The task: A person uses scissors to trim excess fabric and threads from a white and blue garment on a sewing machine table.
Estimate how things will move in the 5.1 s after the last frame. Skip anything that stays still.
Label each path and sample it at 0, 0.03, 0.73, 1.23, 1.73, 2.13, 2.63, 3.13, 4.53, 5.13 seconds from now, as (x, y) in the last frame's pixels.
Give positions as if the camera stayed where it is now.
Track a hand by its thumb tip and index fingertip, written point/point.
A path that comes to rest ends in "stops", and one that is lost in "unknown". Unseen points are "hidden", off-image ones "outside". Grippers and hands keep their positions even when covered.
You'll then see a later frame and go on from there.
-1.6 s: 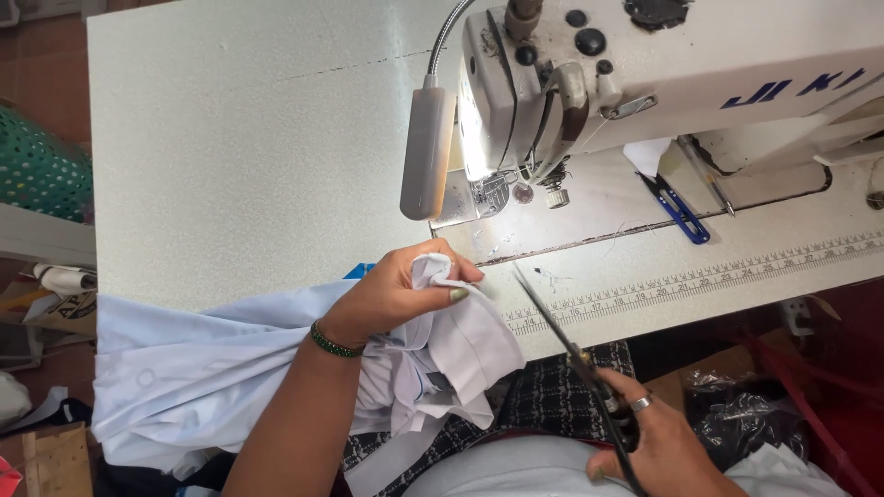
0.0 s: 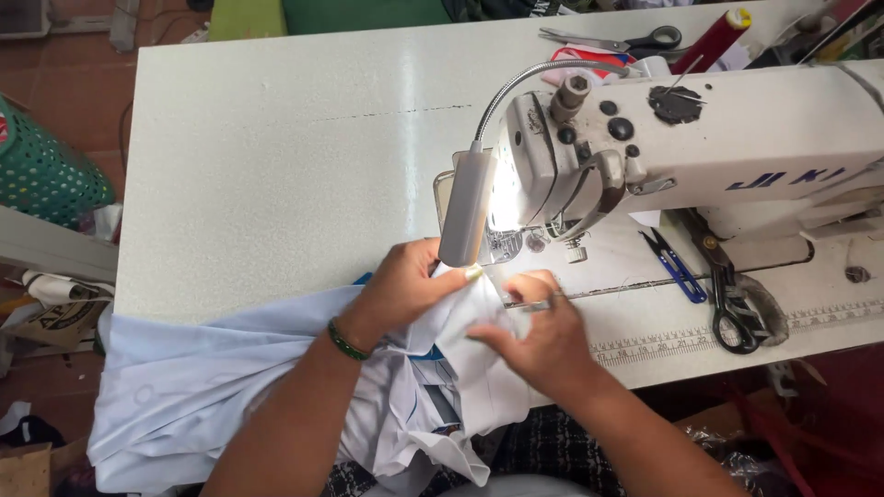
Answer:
white and blue garment: (304, 380) (303, 378) (312, 379) (309, 381) (309, 376) (324, 370) (341, 343) (341, 340) (328, 310) (297, 350)
left hand: (458, 277)/(455, 277) (461, 278)/(457, 278) (474, 294)/(478, 281) (479, 300)/(485, 295) (487, 300)/(487, 303) (481, 283)/(466, 286) (491, 245)/(492, 249) (488, 308)/(499, 270) (484, 257)/(477, 251) (509, 404)/(490, 340)
right hand: (476, 326)/(509, 286) (462, 324)/(498, 281) (512, 296)/(506, 306) (505, 317)/(509, 310) (498, 317)/(504, 328) (501, 314)/(501, 309) (506, 304)/(507, 294) (508, 296)/(499, 282) (504, 278)/(525, 242) (500, 273)/(491, 257)

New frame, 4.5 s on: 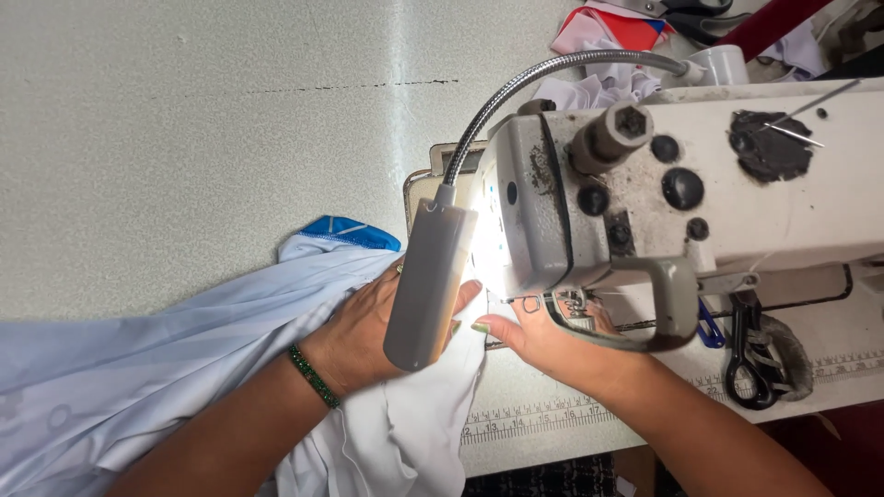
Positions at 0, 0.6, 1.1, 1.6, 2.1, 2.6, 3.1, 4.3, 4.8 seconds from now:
white and blue garment: (256, 373) (216, 422) (192, 445) (174, 434) (144, 478) (166, 473) (209, 412) (207, 390) (218, 386)
left hand: (462, 308)/(453, 300) (484, 475)/(465, 399) (443, 438)/(425, 410) (421, 354)/(407, 358) (427, 387)/(455, 379) (468, 399)/(459, 380) (470, 424)/(468, 424) (454, 327)/(453, 335) (478, 385)/(471, 395)
right hand: (487, 321)/(516, 270) (482, 327)/(471, 308) (509, 321)/(469, 308) (490, 297)/(476, 287) (468, 364)/(467, 365) (467, 366)/(455, 359) (489, 328)/(470, 332) (484, 332)/(470, 313) (490, 354)/(471, 348)

